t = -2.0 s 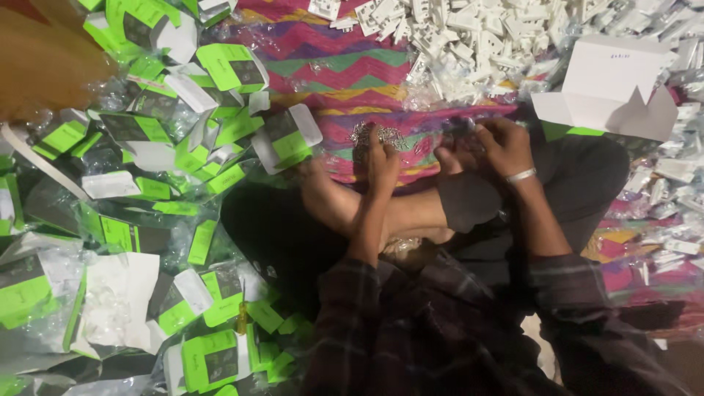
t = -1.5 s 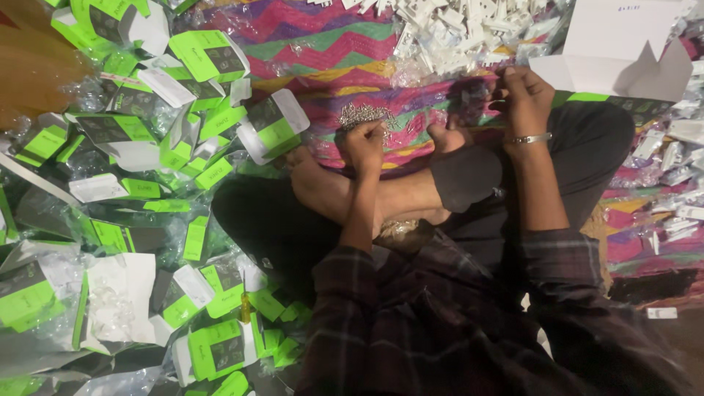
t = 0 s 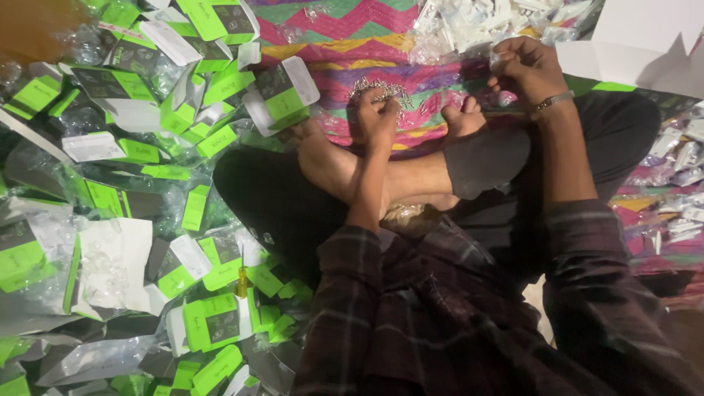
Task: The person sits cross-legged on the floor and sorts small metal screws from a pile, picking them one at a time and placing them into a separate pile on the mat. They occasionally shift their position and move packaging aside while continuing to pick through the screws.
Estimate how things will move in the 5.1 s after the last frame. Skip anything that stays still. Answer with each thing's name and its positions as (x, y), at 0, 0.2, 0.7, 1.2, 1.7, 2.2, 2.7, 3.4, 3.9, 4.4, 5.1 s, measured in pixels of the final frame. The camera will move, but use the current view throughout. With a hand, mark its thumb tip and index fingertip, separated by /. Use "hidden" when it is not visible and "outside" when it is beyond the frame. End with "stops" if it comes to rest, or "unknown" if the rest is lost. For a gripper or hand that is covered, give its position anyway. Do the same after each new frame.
small clear plastic screw packet: (498, 59) (499, 61) (496, 60) (422, 92) (407, 103) hidden hidden hidden hidden hidden hidden
left hand: (396, 95)/(384, 84) (392, 92)/(390, 81) (392, 94)/(390, 81) (402, 96)/(401, 75) (410, 110)/(402, 78) (235, 179)/(217, 177) (404, 110)/(408, 107) (412, 104)/(418, 101) (498, 163)/(496, 162) (380, 98)/(377, 69) (377, 83)/(377, 83)
right hand: (496, 63)/(495, 48) (496, 62)/(495, 48) (495, 65)/(494, 50) (425, 87)/(419, 91) (412, 93)/(418, 98) (413, 97)/(411, 85) (407, 114)/(403, 108) (413, 96)/(405, 97) (490, 25)/(480, 40) (494, 25)/(485, 36) (502, 17)/(499, 15)

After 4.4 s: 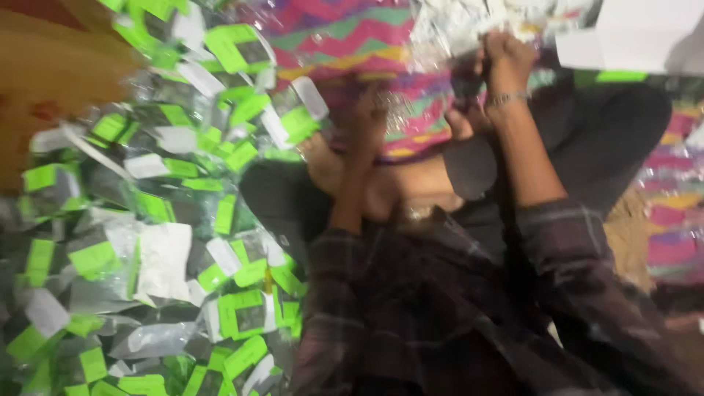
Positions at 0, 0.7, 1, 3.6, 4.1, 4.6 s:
left hand: (386, 107)/(381, 81) (382, 94)/(382, 93) (319, 165)/(319, 169) (335, 174)/(328, 165) (333, 173)/(326, 163) (336, 176)/(320, 169)
right hand: (490, 27)/(482, 38) (499, 18)/(496, 15) (309, 268)/(282, 250) unknown

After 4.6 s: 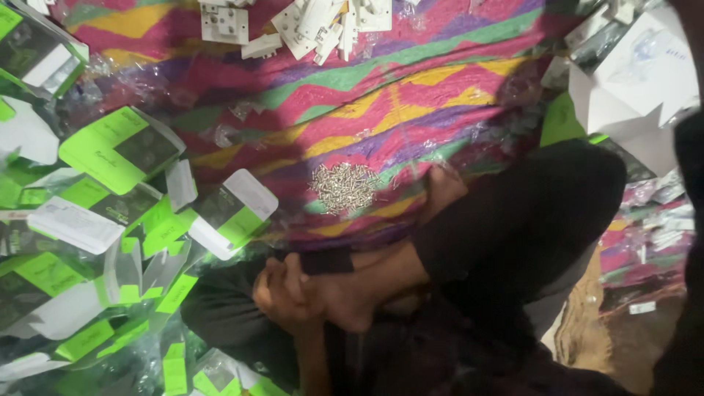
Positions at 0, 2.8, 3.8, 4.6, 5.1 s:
handful of small metal screws: hidden hidden (331, 169) (340, 198) (351, 202)
left hand: (305, 273)/(280, 264) (293, 264)/(271, 256) (309, 257)/(283, 248) (325, 162)/(338, 159) (335, 166)/(346, 165)

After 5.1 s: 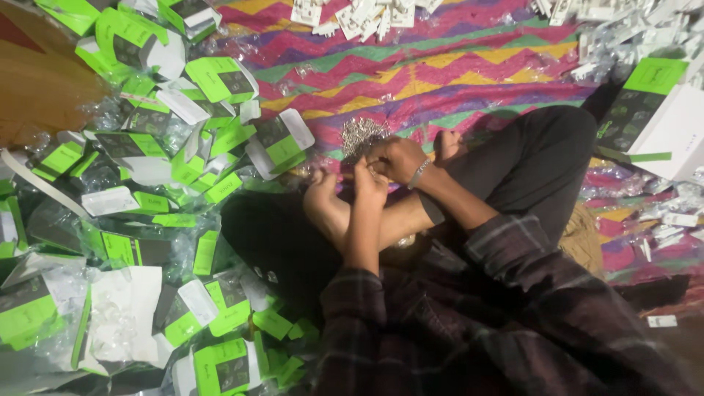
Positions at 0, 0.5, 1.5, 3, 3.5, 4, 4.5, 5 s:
small clear plastic screw packet: hidden hidden hidden (382, 134) (397, 125) (459, 78) (449, 76) (463, 70)
handful of small metal screws: (372, 167) (378, 163) (389, 145) hidden hidden hidden hidden hidden
left hand: (363, 143)/(371, 142) (375, 143)/(377, 143) (390, 122)/(393, 123) (378, 126)/(380, 119) (383, 136)/(379, 134) (459, 82)/(455, 84) (447, 78)/(440, 82) (462, 69)/(456, 74)
right hand: (372, 169)/(369, 160) (410, 148)/(414, 131) (401, 148)/(394, 129) (378, 140)/(375, 136) (407, 135)/(402, 130) (457, 88)/(453, 74) (452, 72)/(448, 65) (460, 72)/(459, 54)

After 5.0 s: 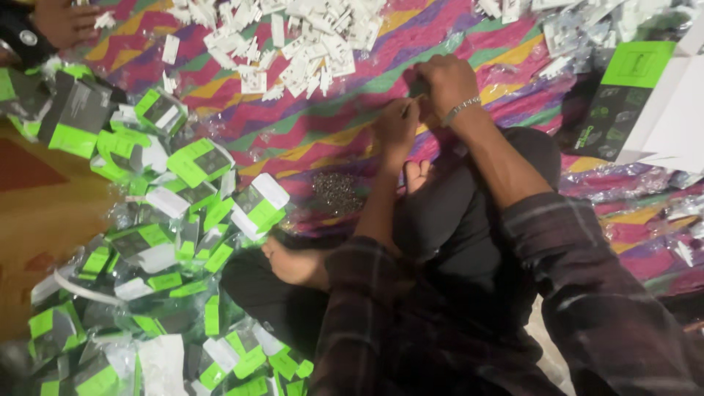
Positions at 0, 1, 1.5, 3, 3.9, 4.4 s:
left hand: (417, 95)/(416, 98) (418, 95)/(417, 98) (395, 110)/(391, 115) (342, 180)/(341, 179) (411, 100)/(421, 99) (420, 104)/(421, 107)
right hand: (416, 98)/(410, 81) (417, 104)/(414, 86) (426, 75)/(418, 70) (414, 112)/(417, 103) (397, 103)/(401, 103) (400, 75)/(420, 100)

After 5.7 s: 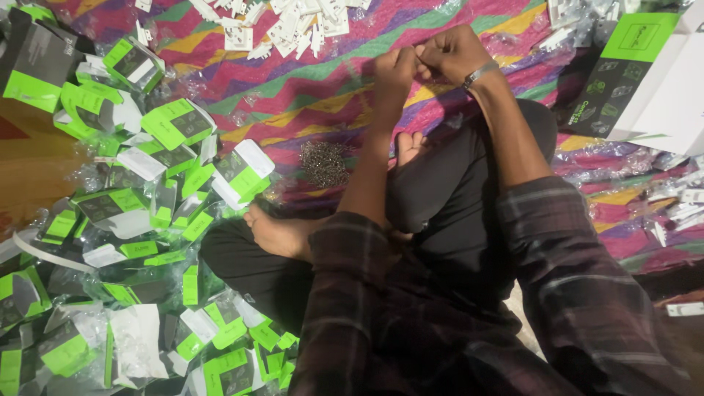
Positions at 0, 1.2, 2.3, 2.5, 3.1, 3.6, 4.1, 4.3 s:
left hand: (417, 43)/(426, 61) (417, 36)/(424, 55) (414, 34)/(423, 55) (410, 33)/(418, 53) (396, 46)/(397, 64) (391, 82)/(386, 76) (331, 166)/(330, 165) (328, 157)/(330, 160)
right hand: (401, 38)/(405, 61) (402, 39)/(404, 44) (403, 21)/(410, 48) (406, 14)/(411, 43) unknown

